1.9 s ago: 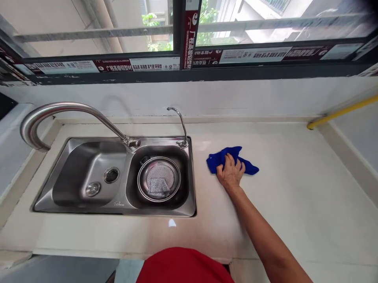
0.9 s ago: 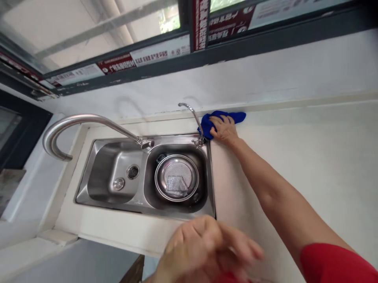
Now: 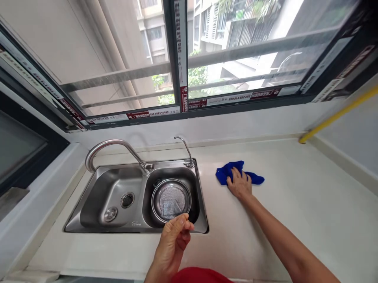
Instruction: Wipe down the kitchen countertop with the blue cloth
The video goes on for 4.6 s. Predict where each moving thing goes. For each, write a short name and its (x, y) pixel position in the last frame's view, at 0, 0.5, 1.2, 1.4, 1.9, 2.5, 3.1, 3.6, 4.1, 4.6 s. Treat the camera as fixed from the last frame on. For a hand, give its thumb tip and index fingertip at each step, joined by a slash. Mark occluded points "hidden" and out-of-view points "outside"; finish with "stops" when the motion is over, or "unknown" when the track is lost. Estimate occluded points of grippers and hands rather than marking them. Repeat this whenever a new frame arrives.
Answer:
blue cloth: (236, 174) (245, 229) (232, 220) (216, 200) (208, 166) (203, 172) (204, 210) (206, 201) (200, 170) (200, 167)
left hand: (184, 217)/(186, 217) (144, 239)/(143, 237) (127, 247)/(131, 243) (128, 245)/(131, 243) (128, 247)/(132, 247) (128, 250)/(132, 248) (130, 250)/(134, 247) (130, 251)/(133, 249) (128, 253)/(132, 251) (129, 253)/(132, 252)
right hand: (230, 177)/(232, 169) (246, 242)/(237, 224) (228, 227)/(221, 210) (212, 205)/(206, 193) (203, 167)/(204, 159) (195, 182)/(194, 176) (200, 222)/(199, 220) (202, 209)/(198, 203) (195, 173)/(195, 170) (195, 171)/(195, 161)

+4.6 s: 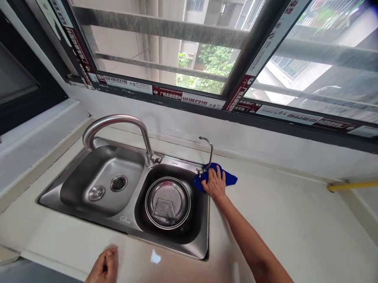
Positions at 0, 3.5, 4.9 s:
blue cloth: (214, 178) (160, 168) (204, 258)
right hand: (206, 181)/(209, 169) (154, 180)/(153, 167) outside/(195, 273)

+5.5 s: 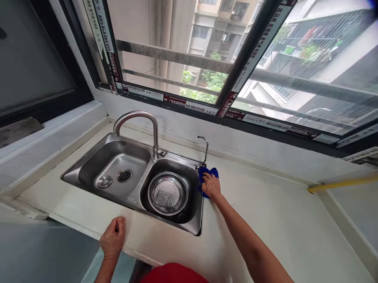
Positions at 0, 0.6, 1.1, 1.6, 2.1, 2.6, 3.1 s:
blue cloth: (207, 179) (203, 219) (237, 231) (219, 182) (212, 167) (208, 184) (203, 227)
right hand: (204, 183)/(201, 178) (201, 234)/(195, 228) (237, 241)/(231, 220) (216, 186)/(213, 177) (207, 169)/(204, 163) (205, 191)/(200, 186) (205, 240)/(196, 229)

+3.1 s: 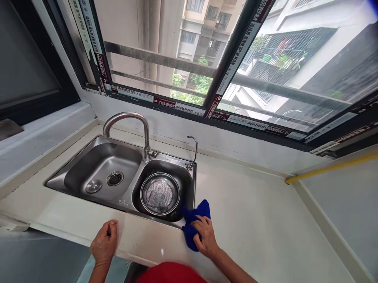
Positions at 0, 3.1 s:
blue cloth: (196, 224) (199, 211)
right hand: (197, 236)/(189, 227) (207, 208)/(206, 202)

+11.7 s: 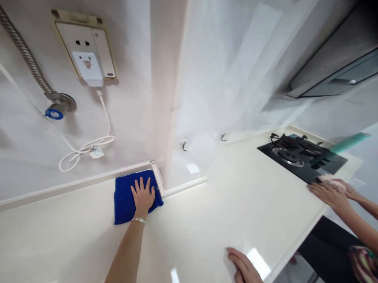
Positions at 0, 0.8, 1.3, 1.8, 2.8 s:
blue cloth: (135, 196) (205, 280) outside outside outside
left hand: (152, 187)/(149, 178) (224, 280)/(220, 254) outside/(227, 275) outside (131, 267)/(119, 252)
right hand: (238, 271)/(229, 257) (251, 267)/(241, 255) (251, 263)/(243, 253) (246, 267)/(240, 255) (244, 266)/(238, 256)

